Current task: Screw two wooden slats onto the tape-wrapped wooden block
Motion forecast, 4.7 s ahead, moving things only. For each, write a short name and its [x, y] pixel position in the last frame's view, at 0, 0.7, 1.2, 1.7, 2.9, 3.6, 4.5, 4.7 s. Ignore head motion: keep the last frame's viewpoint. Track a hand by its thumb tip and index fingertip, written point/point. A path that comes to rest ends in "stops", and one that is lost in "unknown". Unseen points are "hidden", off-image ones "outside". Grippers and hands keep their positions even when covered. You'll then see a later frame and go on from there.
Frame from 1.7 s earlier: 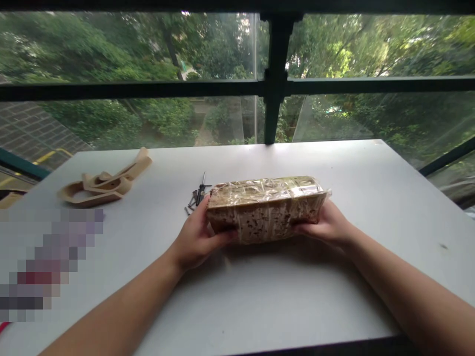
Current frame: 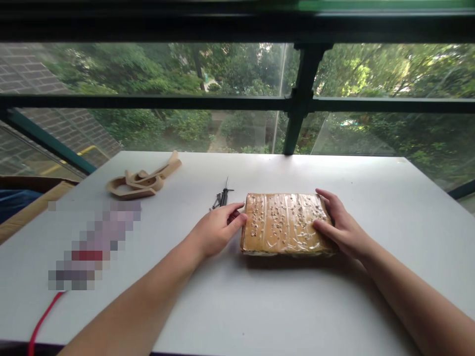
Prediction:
curved wooden slat with two holes: [125, 188] [125, 188] [120, 193] [116, 180] [270, 228] [237, 215] [260, 228] [257, 229]
left hand: [247, 217]/[248, 206] [124, 178]/[124, 172] [112, 164]/[110, 162] [136, 151]/[125, 147] [269, 193]/[266, 189] [243, 180]/[236, 177] [260, 194]/[258, 188] [260, 195]/[258, 188]

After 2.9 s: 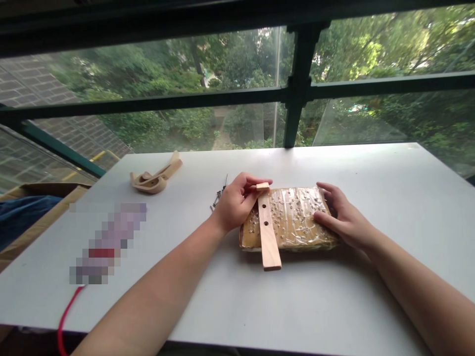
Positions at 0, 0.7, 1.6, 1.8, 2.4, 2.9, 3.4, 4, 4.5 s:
curved wooden slat with two holes: [266, 224] [232, 213] [256, 225] [253, 225] [255, 226] stops
black-handled screwdriver: [224, 187] [224, 187] [224, 187] [224, 187] [224, 187] [224, 187] [224, 187] [221, 200] [218, 194]
left hand: [265, 189]/[263, 185] [238, 177]/[232, 174] [256, 190]/[255, 184] [256, 191]/[255, 184] [254, 193]/[253, 181] [199, 199]/[206, 195] [206, 216]/[216, 214] [209, 216]/[215, 217] [205, 212]/[214, 210]
right hand: [314, 214]/[317, 184] [315, 213]/[317, 185] [315, 214]/[317, 185] [316, 214]/[317, 185] [316, 213]/[317, 185] [315, 213]/[316, 185] [325, 188]/[322, 170] [216, 198]/[213, 196] [217, 188]/[214, 192]

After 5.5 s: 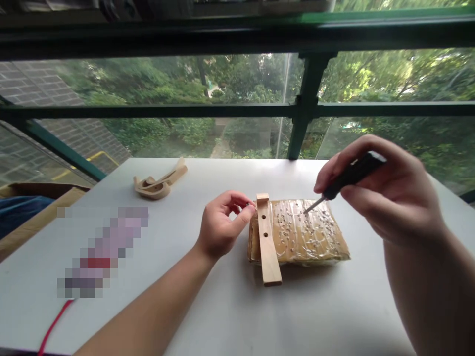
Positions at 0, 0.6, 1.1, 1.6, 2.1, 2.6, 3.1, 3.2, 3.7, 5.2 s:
black-handled screwdriver: [347, 179] [296, 204] [292, 207] [294, 208] [294, 207] [290, 208] [291, 206] [295, 202] [295, 200] [269, 188]
left hand: [251, 208]/[250, 207] [257, 219]/[257, 216] [259, 218]/[261, 214] [262, 218]/[266, 214] [262, 219]/[269, 213] [266, 220]/[270, 213] [265, 218]/[265, 212] [265, 218]/[264, 214] [264, 218]/[264, 217] [264, 218]/[263, 218]
right hand: [335, 193]/[336, 173] [296, 210]/[299, 199] [292, 210]/[296, 202] [294, 209]/[297, 203] [293, 207]/[298, 200] [289, 208]/[293, 203] [291, 206]/[294, 202] [294, 201]/[296, 198] [294, 198]/[293, 194] [269, 199]/[262, 171]

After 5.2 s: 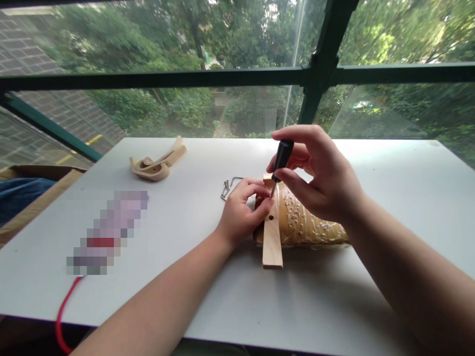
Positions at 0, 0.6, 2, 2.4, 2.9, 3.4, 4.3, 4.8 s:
curved wooden slat with two holes: [272, 222] [271, 222] [259, 222] [277, 211] [259, 201] [268, 212] [266, 219] [267, 219]
black-handled screwdriver: [281, 164] [281, 163] [278, 175] [277, 173] [281, 171] [284, 170] stops
left hand: [270, 200]/[270, 200] [269, 200]/[270, 199] [263, 196]/[264, 191] [259, 191]/[258, 187] [258, 189]/[258, 186] [261, 193]/[262, 192] [264, 199]/[265, 194] [261, 198]/[267, 193]
right hand: [280, 178]/[274, 143] [276, 178]/[280, 149] [277, 182]/[271, 169] [276, 182]/[270, 171] [282, 179]/[275, 170] stops

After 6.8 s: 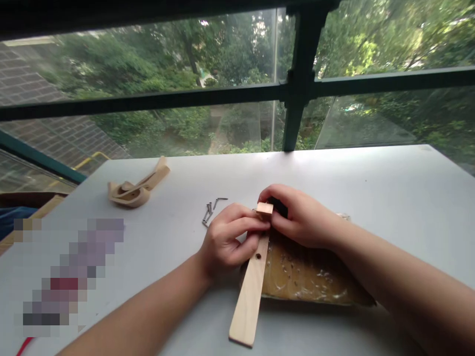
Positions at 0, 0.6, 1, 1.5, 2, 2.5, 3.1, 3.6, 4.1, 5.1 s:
curved wooden slat with two holes: [257, 266] [260, 270] [262, 276] [263, 276] stops
black-handled screwdriver: [278, 206] [278, 208] [282, 212] [282, 212] [283, 214] [278, 203] [284, 213] [285, 212] [284, 212] [269, 223]
left hand: [256, 232]/[270, 229] [258, 238]/[265, 237] [259, 241]/[264, 240] [265, 242]/[264, 246] [263, 244]/[261, 249] [261, 242]/[265, 235] [262, 243]/[261, 243] stops
right hand: [272, 215]/[261, 209] [271, 216]/[259, 212] [271, 221]/[267, 216] [273, 222]/[266, 217] [277, 224]/[264, 217] [284, 212]/[266, 202] [275, 220]/[265, 216] [277, 222]/[274, 217] [275, 221]/[273, 216] unknown

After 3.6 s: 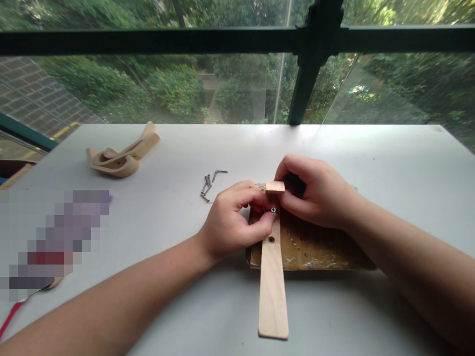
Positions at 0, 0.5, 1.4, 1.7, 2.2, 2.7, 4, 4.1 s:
black-handled screwdriver: [294, 184] [293, 184] [296, 180] [300, 177] [290, 179] [277, 180] [290, 176] [289, 181]

